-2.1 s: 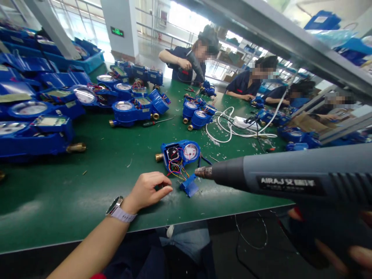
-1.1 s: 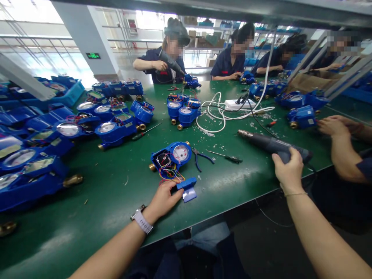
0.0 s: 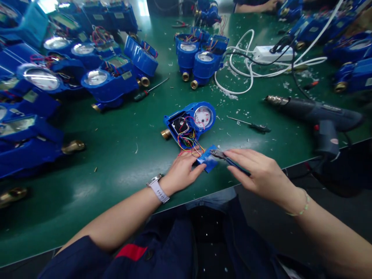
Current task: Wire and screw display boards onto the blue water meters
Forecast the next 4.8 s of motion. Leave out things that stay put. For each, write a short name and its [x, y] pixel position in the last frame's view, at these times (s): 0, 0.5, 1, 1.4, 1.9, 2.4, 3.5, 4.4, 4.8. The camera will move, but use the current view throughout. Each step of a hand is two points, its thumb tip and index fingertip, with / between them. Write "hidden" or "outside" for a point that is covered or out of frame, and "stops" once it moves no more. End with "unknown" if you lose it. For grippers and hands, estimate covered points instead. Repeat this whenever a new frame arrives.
blue-handled cutting pliers: [229, 161] [219, 164] [214, 164] [219, 160] [221, 162] [218, 161] [217, 165] [215, 165] [219, 166]
right hand: [231, 165]/[224, 153] [223, 170]/[218, 160] [218, 171]/[216, 161] [224, 166]/[220, 156] [222, 165]/[219, 156] [223, 164]/[220, 157] [220, 170]/[217, 162] [218, 169]/[215, 162] [224, 170]/[221, 162]

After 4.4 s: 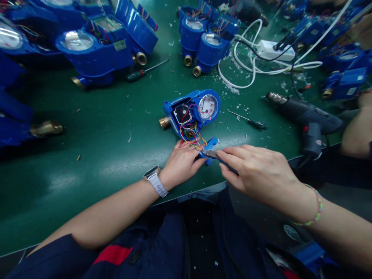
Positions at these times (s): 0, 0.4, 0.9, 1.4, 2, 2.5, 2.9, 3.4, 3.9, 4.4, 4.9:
blue-handled cutting pliers: [220, 159] [224, 161] [222, 164] [224, 162] [225, 162] [224, 162] [223, 164] [243, 139] [234, 133] stops
left hand: [204, 159]/[208, 150] [205, 159]/[208, 151] [204, 159]/[209, 151] [205, 159]/[208, 152] [205, 159]/[207, 153] [206, 159]/[208, 151] [206, 158]/[208, 152] [209, 160]/[207, 154] [207, 147]/[205, 150] [202, 142]/[203, 152] [205, 146]/[205, 151]
right hand: [222, 163]/[218, 156] [228, 164]/[224, 156] [226, 165]/[221, 158] [227, 165]/[222, 157] [226, 165]/[222, 157] [227, 164]/[223, 157] [227, 166]/[222, 158] [242, 143]/[242, 136] [211, 153]/[208, 148] [208, 154]/[204, 151] [211, 152]/[214, 154]

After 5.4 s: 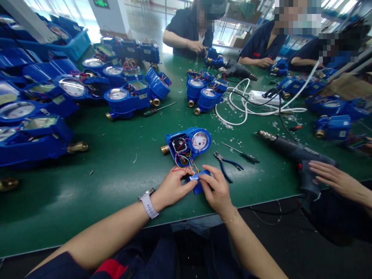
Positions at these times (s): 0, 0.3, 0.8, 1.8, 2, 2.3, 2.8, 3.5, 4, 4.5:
display board in blue holder: [199, 181] [198, 181] [198, 182] [199, 181] [197, 182] [197, 183] [194, 183] [190, 169] [193, 174] [193, 175]
left hand: [197, 180]/[198, 177] [196, 180]/[198, 177] [196, 180]/[197, 176] [196, 181]/[200, 178] [197, 182]/[200, 177] [198, 193]/[203, 175] [200, 194]/[200, 170] [192, 188]/[193, 156] [195, 186]/[194, 161] [196, 187]/[194, 163]
right hand: [203, 180]/[198, 178] [202, 179]/[196, 177] [203, 180]/[200, 179] [194, 185]/[198, 172] [189, 186]/[199, 165] [200, 187]/[194, 170] [204, 185]/[190, 180] [199, 166]/[186, 166] [200, 166]/[188, 172] [199, 163]/[186, 168]

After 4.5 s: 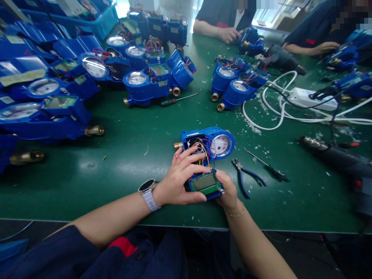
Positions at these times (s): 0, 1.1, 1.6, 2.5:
left hand: [208, 203]/[209, 171] [202, 206]/[189, 190] [206, 210]/[202, 175] [206, 209]/[204, 172]
right hand: [215, 172]/[198, 172] [222, 167]/[208, 166] [218, 171]/[210, 169] [232, 168]/[212, 166]

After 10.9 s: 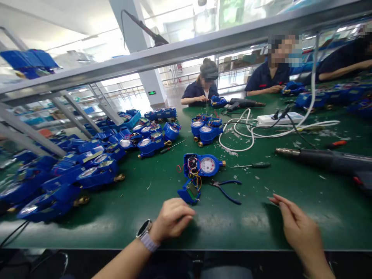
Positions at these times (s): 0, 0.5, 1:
left hand: [191, 215]/[196, 214] [144, 193]/[135, 183] [173, 168]/[170, 159]

